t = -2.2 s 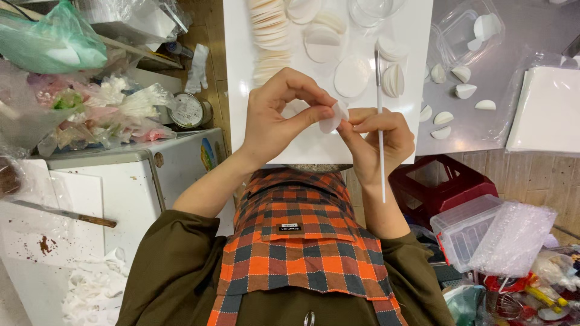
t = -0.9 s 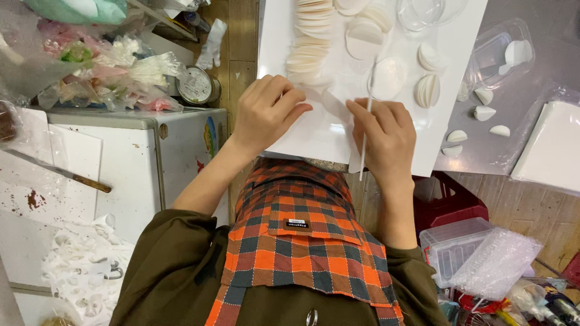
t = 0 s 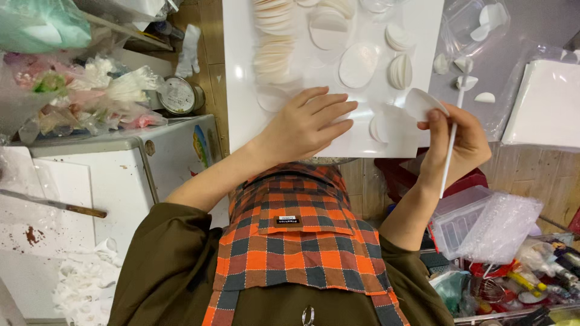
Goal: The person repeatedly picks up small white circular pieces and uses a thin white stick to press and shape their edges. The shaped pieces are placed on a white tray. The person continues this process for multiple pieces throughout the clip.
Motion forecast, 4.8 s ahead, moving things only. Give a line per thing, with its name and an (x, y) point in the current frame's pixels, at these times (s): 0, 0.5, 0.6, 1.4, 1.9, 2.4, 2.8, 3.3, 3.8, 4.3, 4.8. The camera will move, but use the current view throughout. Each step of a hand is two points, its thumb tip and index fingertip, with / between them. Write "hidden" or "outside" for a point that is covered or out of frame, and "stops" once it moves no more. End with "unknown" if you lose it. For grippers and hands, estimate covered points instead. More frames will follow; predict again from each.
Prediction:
thin white brush: (453, 131) (407, 141) (407, 137) (430, 123) (423, 125) (409, 127) (381, 116) (393, 111) (383, 109) (392, 108) (383, 115)
layered white paper circle: (424, 105) (372, 122) (374, 124) (403, 96) (392, 102) (373, 103) (345, 95) (355, 98) (351, 95) (360, 97) (356, 99)
folded white paper circle: hidden hidden hidden (286, 83) (286, 99) hidden hidden hidden hidden hidden hidden
left hand: (337, 132)/(347, 123) (369, 112)/(362, 102) (356, 108)/(352, 97) (284, 98)/(269, 78) (336, 23)/outside (350, 87)/(352, 81) (344, 81)/(343, 67) (341, 84)/(361, 68) (352, 87)/(369, 44) (346, 92)/(360, 63) (348, 87)/(368, 62)
right hand: (437, 108)/(442, 106) (387, 128)/(388, 125) (388, 124)/(385, 120) (414, 101)/(416, 101) (403, 104)/(406, 103) (383, 105)/(388, 102) (356, 103)/(359, 100) (361, 98)/(370, 91) (365, 104)/(366, 94) (368, 99)/(373, 96) (372, 118)/(364, 104)

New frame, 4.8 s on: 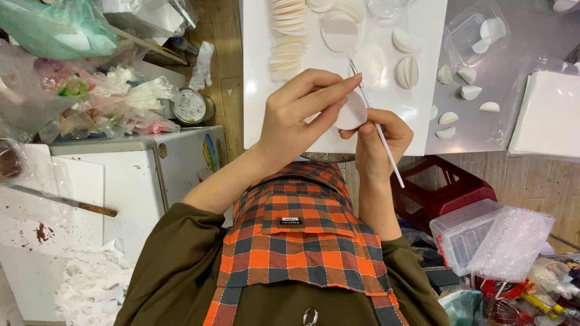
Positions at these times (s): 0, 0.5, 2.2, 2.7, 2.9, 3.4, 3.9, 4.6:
thin white brush: (377, 125) (369, 120) hidden (412, 149) (413, 161) (362, 129) (357, 180) (353, 179)
layered white paper circle: (351, 110) (351, 138) (289, 109) (312, 137) (311, 138) (280, 114) (287, 121) (326, 155)
folded white paper circle: (340, 110) (340, 110) (340, 110) (340, 110) (340, 110) (337, 120) (342, 162) (326, 155)
left hand: (342, 98)/(358, 76) (332, 121)/(353, 108) (268, 114)/(290, 96) (284, 136)/(316, 123) (283, 139)/(316, 129) (259, 117)/(283, 100) (265, 124)/(293, 105) (310, 168)/(323, 139)
right hand: (366, 127)/(360, 114) (383, 139)/(370, 137) outside (376, 155)/(360, 139) (370, 160)/(358, 142) (349, 130)/(347, 117) (349, 165)/(346, 161) (334, 171)/(332, 169)

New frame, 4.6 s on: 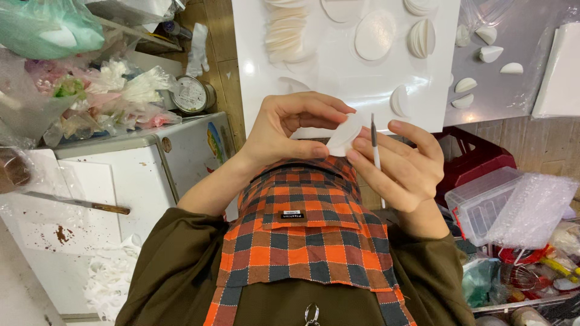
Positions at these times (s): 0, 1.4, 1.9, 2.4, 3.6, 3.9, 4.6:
thin white brush: (377, 160) (373, 127) (368, 120) hidden (374, 136) (399, 142) (397, 125)
layered white paper circle: (343, 135) (326, 124) (334, 112) (312, 107) (345, 159) (369, 155) (350, 107)
folded white paper circle: (294, 86) (294, 86) (294, 86) (294, 86) (294, 86) (307, 85) (340, 83)
left hand: (327, 151)/(339, 117) (329, 128)/(329, 117) (318, 118)/(328, 105) (297, 105)/(298, 93) (337, 149)/(347, 138) (311, 121)/(308, 116) (330, 82)/(325, 83)
right hand: (354, 153)/(352, 150) (342, 130)/(345, 119) (346, 119)/(342, 102) outside (344, 159)/(346, 132) (369, 153)/(367, 141) (360, 109)/(372, 108)

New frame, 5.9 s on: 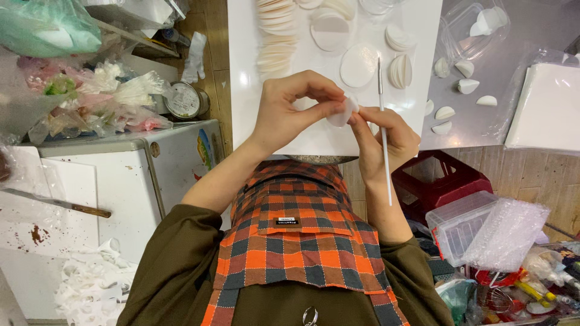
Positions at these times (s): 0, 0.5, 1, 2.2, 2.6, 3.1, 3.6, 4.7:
thin white brush: (384, 132) (378, 131) (381, 126) (464, 137) (441, 104) (464, 93) (367, 137) (416, 19)
layered white paper circle: (343, 112) (339, 125) (339, 130) (432, 117) (426, 79) (479, 77) stops
folded white paper circle: hidden hidden hidden hidden hidden (268, 72) (317, 115) (343, 79)
left hand: (340, 107)/(340, 92) (344, 121)/(341, 112) (339, 140)/(341, 112) (300, 102)/(296, 91) (237, 64)/(224, 63) (265, 73)/(250, 74) (309, 112)/(307, 104) (299, 77)/(296, 69)
right hand: (352, 113)/(363, 112) (340, 135)/(353, 117) (348, 121)/(355, 118) (442, 110)/(445, 111) (431, 60)/(438, 67) (442, 63)/(452, 59) (335, 123)/(333, 117) (392, 5)/outside

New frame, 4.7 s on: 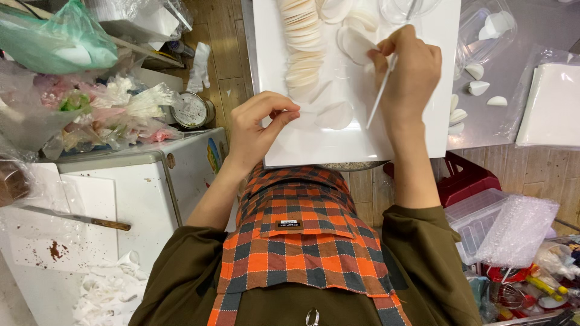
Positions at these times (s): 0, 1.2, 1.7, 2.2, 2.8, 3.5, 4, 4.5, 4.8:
thin white brush: (392, 63) (390, 122) (422, 140) (371, 129) (359, 137) (372, 142) (375, 147) (383, 154) (387, 161)
folded white paper circle: (335, 115) (335, 115) (335, 115) (309, 116) (317, 121) hidden hidden hidden hidden
layered white paper circle: (361, 43) (344, 118) (378, 119) (328, 124) (316, 123) (326, 128) (332, 146) (331, 146) (330, 140)
left hand: (298, 112)/(295, 107) (332, 119)/(335, 101) (320, 120)/(309, 112) (317, 118)/(316, 104) (325, 119)/(327, 94) (317, 120)/(331, 100) (313, 146)/(320, 132) (325, 158)/(332, 135) (321, 157)/(319, 122)
right hand: (373, 50)/(388, 50) (347, 115)/(384, 118) (392, 114)/(424, 120) (335, 130)/(364, 121) (333, 139)/(340, 119) (347, 127)/(347, 124) (362, 145)/(350, 130) (346, 139)/(353, 128) (337, 157)/(356, 144)

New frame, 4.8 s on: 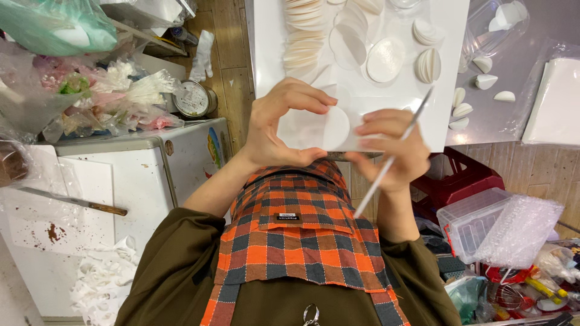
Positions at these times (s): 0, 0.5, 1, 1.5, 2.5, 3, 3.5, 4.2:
thin white brush: (394, 152) (504, 42) (472, 96) (435, 157) (418, 134) (412, 124) (404, 134) (383, 128)
layered white paper circle: (335, 128) (302, 109) (290, 98) (335, 127) (316, 105) (316, 115) (320, 116) (348, 137)
left hand: (324, 149)/(322, 111) (293, 126)/(295, 100) (268, 104)/(287, 91) (311, 127)/(334, 119) (307, 121)/(305, 69) (309, 125)/(334, 82) (309, 127)/(333, 84) (335, 152)/(350, 110)
right hand: (341, 149)/(362, 135) outside outside (373, 161)/(370, 136) unknown

